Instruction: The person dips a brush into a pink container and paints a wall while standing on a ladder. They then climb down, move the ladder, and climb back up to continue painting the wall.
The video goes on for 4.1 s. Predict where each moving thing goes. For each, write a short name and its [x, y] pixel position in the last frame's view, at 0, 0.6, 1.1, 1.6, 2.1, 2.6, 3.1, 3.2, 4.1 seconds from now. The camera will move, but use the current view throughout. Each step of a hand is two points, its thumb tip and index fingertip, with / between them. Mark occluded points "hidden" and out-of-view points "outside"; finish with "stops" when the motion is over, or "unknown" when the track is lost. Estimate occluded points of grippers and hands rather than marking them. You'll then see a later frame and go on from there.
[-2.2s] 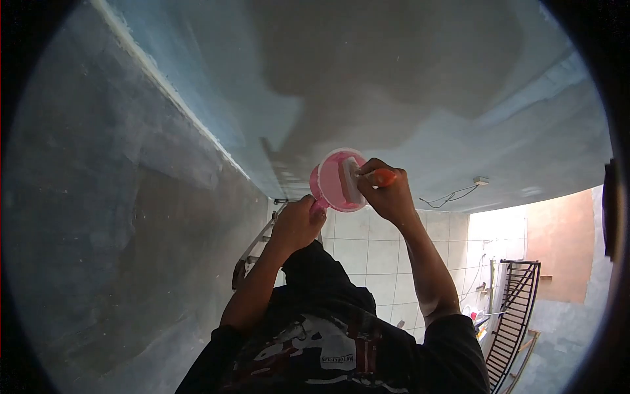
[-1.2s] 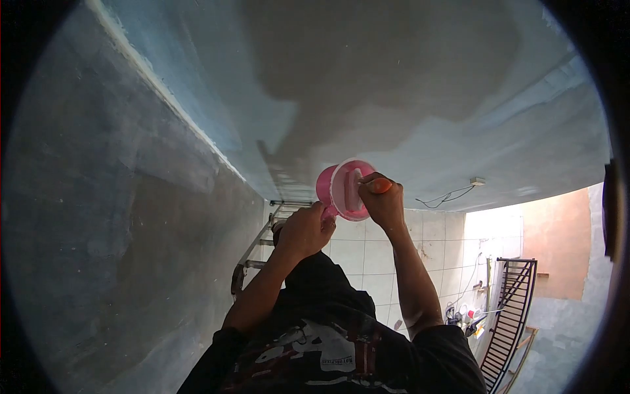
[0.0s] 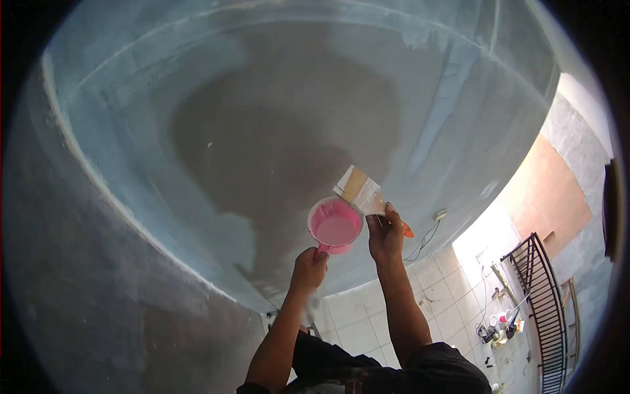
pink plastic scoop container: [335, 225] [334, 243] [322, 255] [315, 261] [307, 264] [303, 267] [303, 272] [302, 274] [298, 277]
wide paintbrush with orange handle: [370, 200] [454, 62] [452, 99] [424, 145] [473, 49] [455, 118] [443, 125] [435, 157] [447, 152]
left hand: [326, 254]/[323, 265] [324, 267]/[322, 275] [312, 276]/[310, 285] [305, 283]/[304, 291] [299, 284]/[298, 292] [294, 287]/[293, 296] [295, 291]/[293, 298] [293, 292]/[291, 299] [289, 294]/[287, 302]
right hand: [391, 209]/[384, 204] [464, 72]/[461, 69] [466, 107]/[463, 106] [433, 151]/[434, 152] [484, 56]/[485, 58] [464, 121]/[466, 122] [453, 133]/[452, 131] [445, 155]/[446, 156] [456, 152]/[455, 155]

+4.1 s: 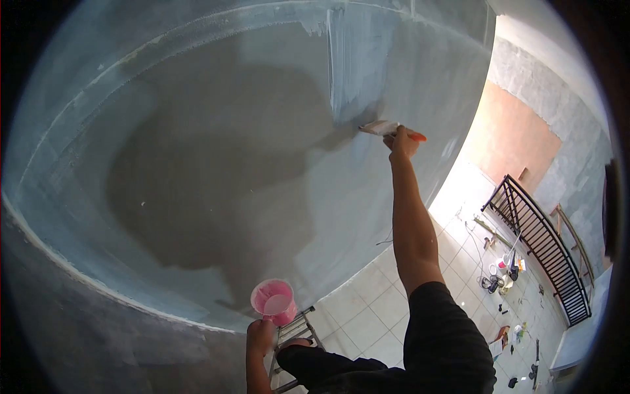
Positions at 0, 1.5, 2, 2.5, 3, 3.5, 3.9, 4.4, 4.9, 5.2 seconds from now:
pink plastic scoop container: [274, 301] [259, 311] [254, 313] [259, 315] [259, 314] [256, 314] [259, 314] [254, 319] [254, 319] [248, 323]
wide paintbrush with orange handle: [390, 129] [350, 104] [366, 60] [356, 197] [369, 96] [362, 138] [372, 42] [361, 139] [349, 73] [348, 187]
left hand: [271, 321]/[272, 328] [259, 332]/[261, 339] [255, 334]/[257, 341] [258, 335]/[260, 342] [257, 334]/[259, 342] [255, 333]/[258, 341] [259, 336]/[259, 343] [255, 339]/[256, 346] [255, 341]/[257, 348] [249, 344]/[252, 351]
right hand: [400, 127]/[400, 130] [367, 110]/[366, 110] [381, 52]/[379, 55] [363, 193]/[361, 194] [386, 102]/[381, 94] [371, 134]/[370, 135] [388, 47]/[382, 42] [370, 135]/[368, 136] [367, 76]/[363, 70] [357, 182]/[354, 184]

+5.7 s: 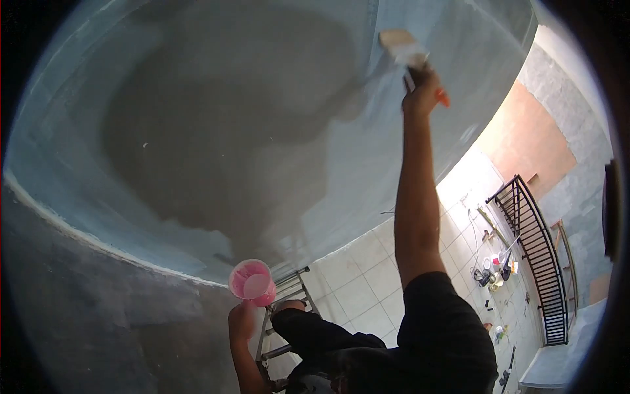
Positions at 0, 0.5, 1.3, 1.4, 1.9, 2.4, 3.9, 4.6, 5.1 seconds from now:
pink plastic scoop container: [252, 282] [254, 277] [259, 267] [261, 264] [248, 275] [216, 287] [225, 247] [221, 263] [236, 269]
wide paintbrush with orange handle: [411, 60] [406, 95] [366, 188] [342, 201] [253, 269] [219, 279] [349, 21] outside [377, 70]
left hand: [250, 306]/[252, 313] [251, 301]/[251, 308] [257, 293]/[258, 301] [263, 295]/[260, 299] [259, 305]/[254, 307] [228, 318]/[225, 320] [225, 280]/[228, 290] [222, 292]/[225, 301] [233, 296]/[236, 303]
right hand: [433, 72]/[424, 60] [417, 91]/[413, 93] [381, 190]/[379, 188] [359, 201]/[356, 197] [255, 270]/[252, 264] [217, 279]/[219, 275] [370, 31]/[368, 29] outside [394, 66]/[393, 77]

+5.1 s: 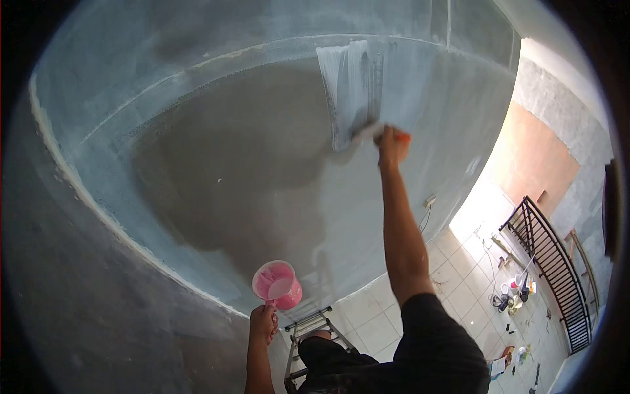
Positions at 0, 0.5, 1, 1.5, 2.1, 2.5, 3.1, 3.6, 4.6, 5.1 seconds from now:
pink plastic scoop container: [277, 284] [273, 288] [273, 292] [273, 296] [264, 305] [257, 307] [256, 307] [254, 311] [250, 319] [250, 317]
wide paintbrush with orange handle: [378, 131] [385, 111] [406, 47] [394, 97] [331, 148] [352, 56] [331, 63] [326, 60] [362, 124] [348, 152]
left hand: [273, 305]/[275, 312] [271, 309]/[272, 315] [270, 313]/[272, 319] [269, 316]/[271, 323] [263, 325]/[264, 332] [257, 326]/[259, 333] [256, 326]/[259, 333] [255, 329]/[258, 337] [251, 338]/[255, 344] [250, 337]/[253, 342]
right hand: [389, 126]/[390, 134] [400, 111]/[395, 113] [420, 48]/[417, 48] [408, 103]/[403, 97] [345, 149]/[342, 147] [370, 65]/[363, 63] [346, 75]/[346, 71] [337, 71]/[340, 66] [371, 124]/[371, 122] [360, 160]/[361, 156]

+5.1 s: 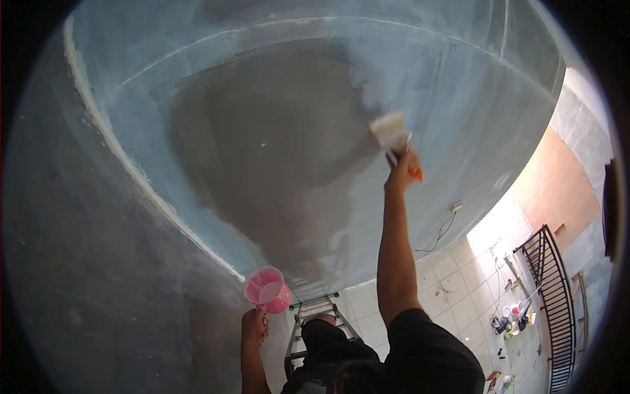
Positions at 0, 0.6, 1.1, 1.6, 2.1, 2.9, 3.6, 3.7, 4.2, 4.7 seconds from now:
pink plastic scoop container: [267, 290] [275, 286] [279, 290] stops
wide paintbrush with orange handle: [396, 141] [411, 97] [400, 128] [388, 177] [438, 95] [445, 99] [462, 82] [446, 95] [435, 119] [444, 126]
left hand: [264, 310]/[265, 316] [271, 306]/[272, 313] [274, 308]/[275, 316] [273, 311]/[275, 318] [274, 309]/[275, 316] stops
right hand: [406, 151]/[407, 148] [425, 108]/[421, 104] [412, 126]/[404, 130] [398, 185]/[396, 182] [453, 106]/[448, 99] [461, 109]/[455, 99] [471, 92]/[465, 85] [460, 106]/[455, 96] [446, 118]/[442, 117] [455, 124]/[451, 124]

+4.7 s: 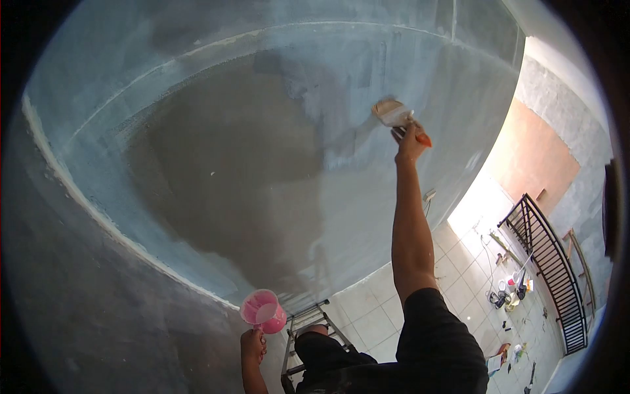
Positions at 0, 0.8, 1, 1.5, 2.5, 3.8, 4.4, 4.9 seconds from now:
pink plastic scoop container: [262, 310] [257, 300] [257, 299] [252, 303] [261, 301] [261, 289] [261, 296] [260, 297]
wide paintbrush with orange handle: [401, 119] [351, 203] [283, 267] [260, 303] [282, 288] [399, 139] [403, 78] [391, 97]
left hand: [261, 329]/[262, 336] [258, 324]/[259, 334] [262, 330]/[261, 337] [260, 331]/[258, 335] [267, 330]/[262, 333] [262, 316]/[262, 327] [260, 321]/[261, 329] [259, 322]/[261, 330]
right hand: [412, 115]/[408, 115] [366, 206]/[364, 200] [297, 266]/[292, 263] [268, 305]/[261, 301] [291, 286]/[287, 283] [407, 139]/[406, 137] [418, 83]/[411, 76] [401, 94]/[401, 98]

